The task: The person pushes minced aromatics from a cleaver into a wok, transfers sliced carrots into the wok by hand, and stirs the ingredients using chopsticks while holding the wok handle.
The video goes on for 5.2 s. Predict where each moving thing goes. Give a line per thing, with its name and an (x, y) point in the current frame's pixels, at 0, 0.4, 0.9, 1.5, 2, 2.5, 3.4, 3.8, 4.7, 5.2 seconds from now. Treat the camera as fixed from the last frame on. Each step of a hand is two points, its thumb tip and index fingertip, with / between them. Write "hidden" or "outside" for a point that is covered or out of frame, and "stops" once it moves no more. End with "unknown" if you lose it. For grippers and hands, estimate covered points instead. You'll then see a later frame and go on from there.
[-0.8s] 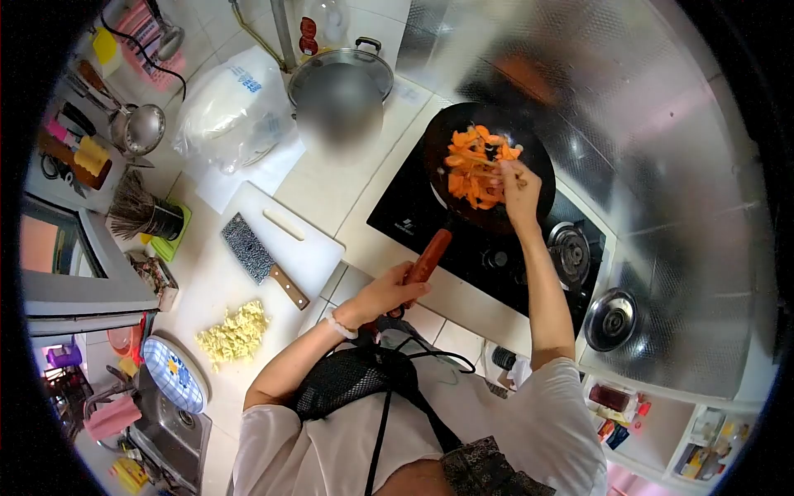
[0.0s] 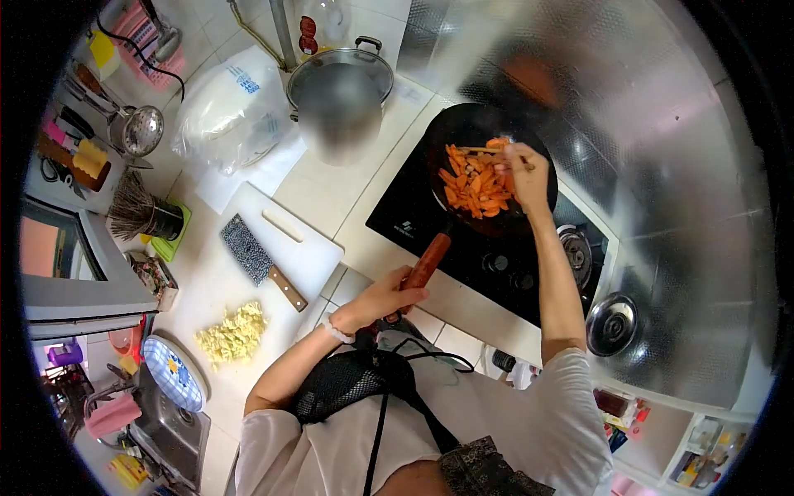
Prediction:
pair of wooden chopsticks: (491, 151) (532, 141) (541, 159) (522, 187) (527, 203) (516, 192) (509, 161) (503, 174) (512, 170) (519, 175)
right hand: (508, 147)/(502, 153) (545, 141)/(542, 146) (560, 156)/(556, 159) (539, 183)/(533, 183) (554, 194)/(547, 196) (539, 187)/(531, 186) (523, 163)/(519, 163) (519, 173)/(514, 172) (529, 162)/(523, 164) (522, 163)/(517, 170)

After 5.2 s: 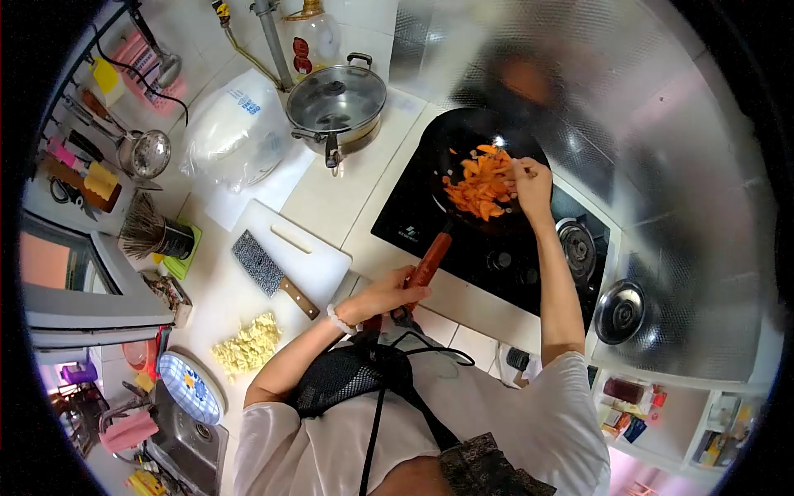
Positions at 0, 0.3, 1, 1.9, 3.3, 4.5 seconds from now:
pair of wooden chopsticks: (511, 171) (470, 187) (506, 173) (505, 179) (535, 173) (501, 170)
sliced carrots: (481, 182) (487, 173) (488, 170) (489, 164) (482, 168) (476, 170)
right hand: (512, 159)/(509, 167) (472, 189)/(471, 185) (514, 176)/(512, 174) (513, 177)/(512, 177) (549, 173)/(546, 174) (510, 162)/(505, 164)

